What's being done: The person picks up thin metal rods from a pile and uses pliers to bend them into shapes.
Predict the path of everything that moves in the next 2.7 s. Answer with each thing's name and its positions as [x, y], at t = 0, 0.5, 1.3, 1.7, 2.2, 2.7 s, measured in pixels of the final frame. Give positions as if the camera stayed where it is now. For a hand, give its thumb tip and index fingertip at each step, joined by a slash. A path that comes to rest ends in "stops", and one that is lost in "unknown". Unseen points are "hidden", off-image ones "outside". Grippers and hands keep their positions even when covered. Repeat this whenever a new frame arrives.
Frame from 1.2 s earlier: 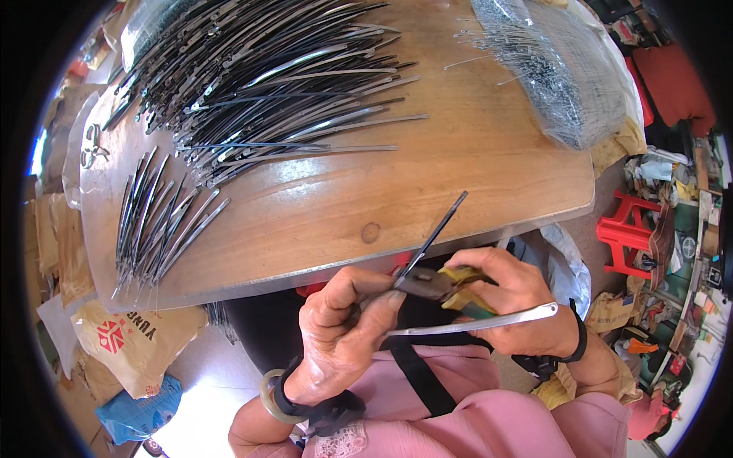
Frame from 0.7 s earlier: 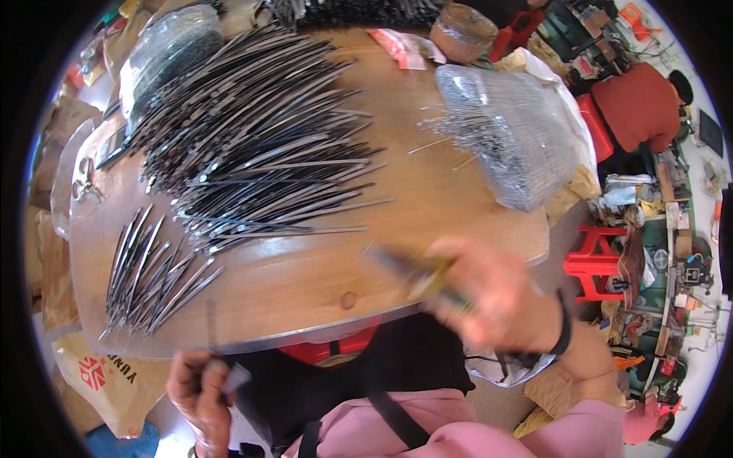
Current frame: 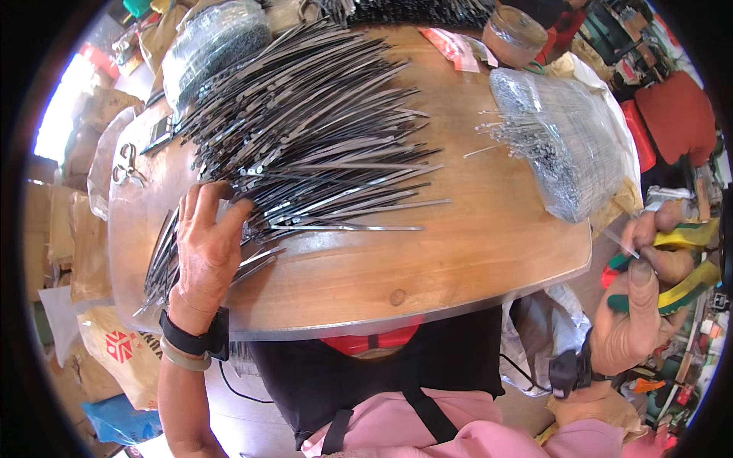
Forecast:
yellow and green pliers: [678, 254] [593, 250] [555, 265] [570, 261] [565, 259] [430, 315]
hinged metal rod assembly: hidden [279, 271] [407, 347] [398, 342] [397, 349] [401, 353]
thin silver wire: [621, 243] [582, 275] [534, 308] [549, 308] [465, 334] [419, 350]
left hand: [232, 223]/[244, 202] [262, 319]/[261, 302] [420, 365]/[414, 350] [408, 355]/[402, 350] [406, 364]/[403, 355] [409, 376]/[410, 367]
right hand: [632, 268]/[645, 263] [574, 283]/[567, 275] [551, 309]/[539, 300] [564, 305]/[555, 298] [526, 312]/[530, 297] [477, 329]/[467, 315]

